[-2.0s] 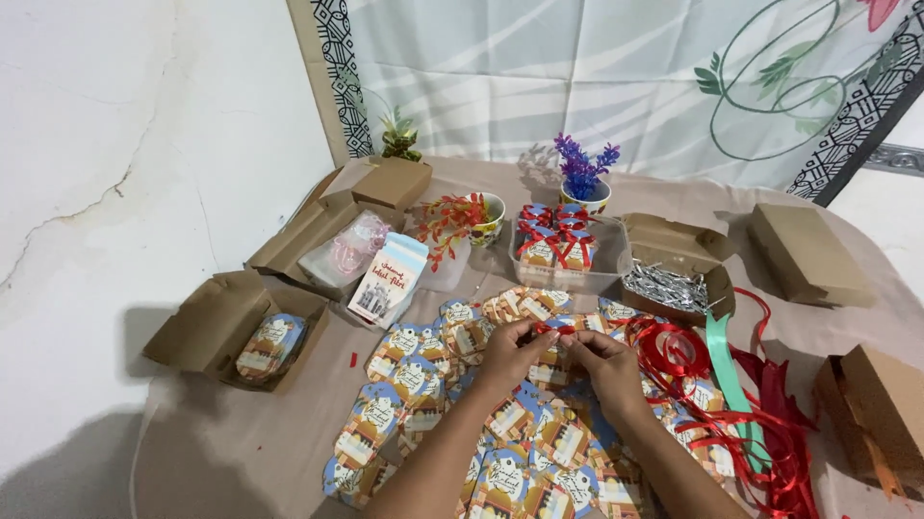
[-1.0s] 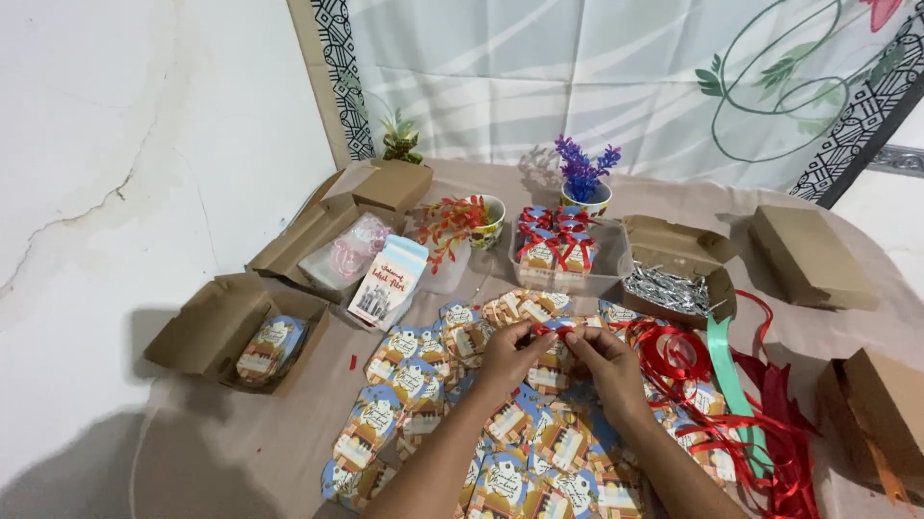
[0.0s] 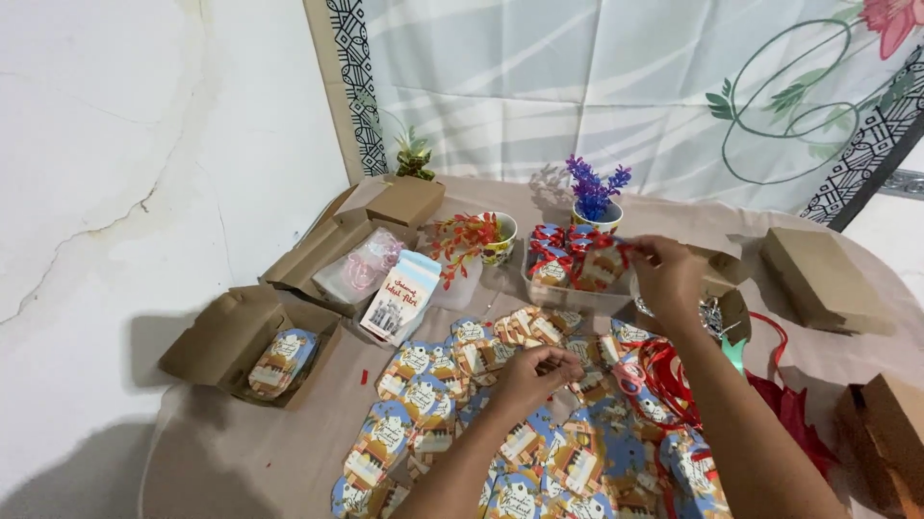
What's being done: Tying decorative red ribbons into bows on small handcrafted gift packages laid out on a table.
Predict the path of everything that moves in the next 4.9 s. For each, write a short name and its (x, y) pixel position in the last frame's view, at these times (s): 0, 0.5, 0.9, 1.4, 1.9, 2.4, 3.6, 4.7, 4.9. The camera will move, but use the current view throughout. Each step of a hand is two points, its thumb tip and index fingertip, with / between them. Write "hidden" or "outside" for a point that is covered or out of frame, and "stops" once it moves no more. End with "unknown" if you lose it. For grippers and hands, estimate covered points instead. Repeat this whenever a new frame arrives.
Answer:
short red ribbon strip: hidden hidden hidden hidden hidden hidden (724, 423) (606, 334) (586, 340)
left hand: (577, 367)/(576, 362) (580, 372)/(580, 369) (582, 371)/(579, 370) (583, 372)/(581, 372) (583, 373)/(580, 373) (581, 370)/(580, 372) (582, 370)/(581, 372) (593, 373)/(583, 343) (578, 363)/(574, 355)
right hand: (629, 255)/(632, 244) (609, 273)/(608, 264) (624, 263)/(621, 246) (699, 362)/(695, 362) (773, 458)/(778, 455) (806, 365)/(788, 370) (733, 421)/(736, 430) (616, 332)/(616, 325) (599, 322)/(598, 323)

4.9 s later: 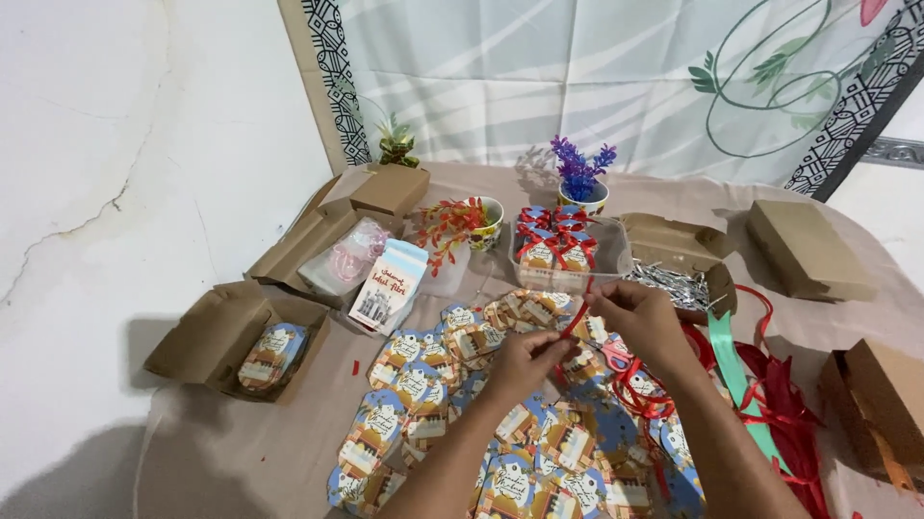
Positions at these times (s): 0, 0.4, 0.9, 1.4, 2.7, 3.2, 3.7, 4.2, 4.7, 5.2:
short red ribbon strip: (576, 320) (567, 334) stops
right hand: (587, 302)/(587, 303) (611, 298)/(611, 280) (572, 341)/(562, 329) stops

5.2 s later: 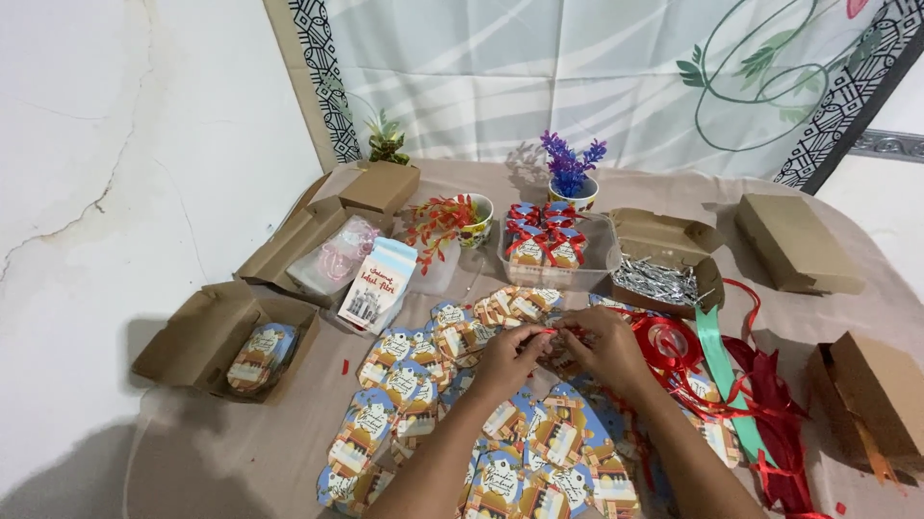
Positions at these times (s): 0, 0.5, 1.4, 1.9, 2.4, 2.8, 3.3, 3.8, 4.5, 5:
short red ribbon strip: (552, 332) (554, 325) (541, 303) (554, 322) (549, 310) (553, 300) (556, 273) (557, 289) (540, 304) (549, 311)
left hand: (544, 335)/(553, 340) (539, 331)/(552, 336) (509, 308)/(516, 308) (541, 328)/(544, 318) (523, 317)/(535, 312) (527, 313)/(532, 307) (548, 292)/(547, 292) (556, 301)/(563, 304) (535, 308)/(539, 313) (544, 314)/(543, 309)
right hand: (561, 334)/(556, 323) (565, 328)/(562, 317) (593, 311)/(593, 304) (561, 327)/(561, 311) (565, 315)/(564, 304) (597, 299)/(586, 289) (566, 297)/(572, 283) (564, 303)/(561, 298) (555, 322)/(551, 317) (550, 325)/(549, 325)

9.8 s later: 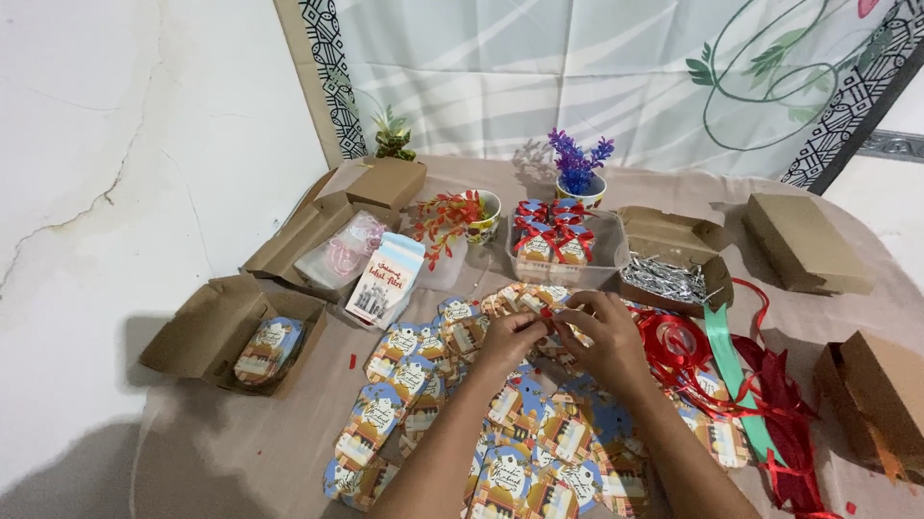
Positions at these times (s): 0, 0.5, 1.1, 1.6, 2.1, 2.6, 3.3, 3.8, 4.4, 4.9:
right hand: (560, 323)/(556, 320) (562, 322)/(555, 321) (560, 321)/(562, 300) (554, 320)/(558, 323) (561, 324)/(563, 329) (560, 328)/(564, 302) (563, 326)/(566, 304) (556, 325)/(558, 322) (606, 307)/(607, 298) (661, 276)/(659, 268)

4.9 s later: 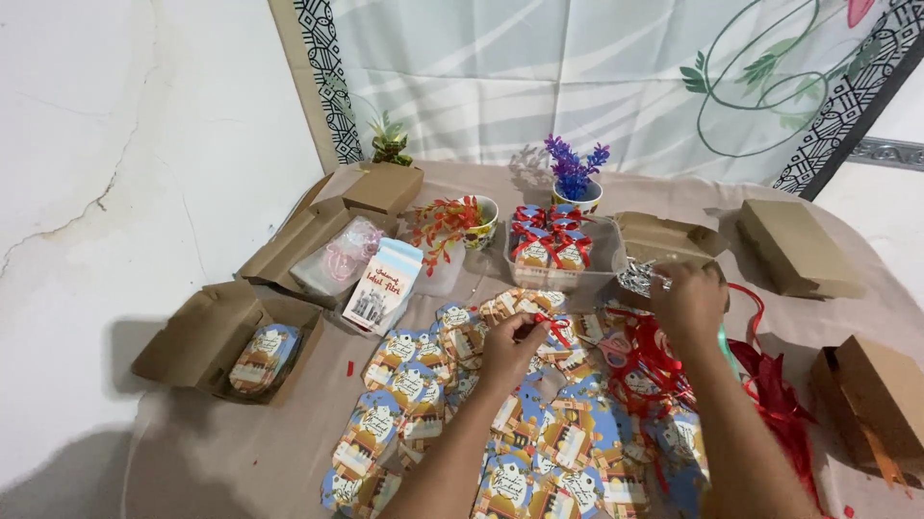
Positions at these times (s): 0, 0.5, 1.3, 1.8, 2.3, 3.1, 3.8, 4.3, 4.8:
short red ribbon strip: (552, 324) (552, 326) (554, 327) (552, 320) (583, 299) (587, 317) (575, 320) (563, 317) (576, 329)
silver twist tie: hidden hidden hidden (680, 247) (585, 310) (580, 327) (569, 332) (577, 330) (579, 346)
left hand: (550, 326)/(547, 330) (547, 329)/(545, 328) (550, 328)/(548, 329) (546, 318)/(547, 327) (579, 300)/(576, 308) (590, 318)/(584, 324) (576, 321)/(572, 325) (558, 317)/(558, 323) (581, 332)/(576, 339)
right hand: (659, 281)/(657, 273) (671, 286)/(676, 290) (674, 278)/(675, 278) (692, 252)/(691, 246) (590, 316)/(586, 306) (586, 329)/(584, 329) (562, 336)/(565, 336) (573, 339)/(580, 332) (577, 336)/(578, 338)

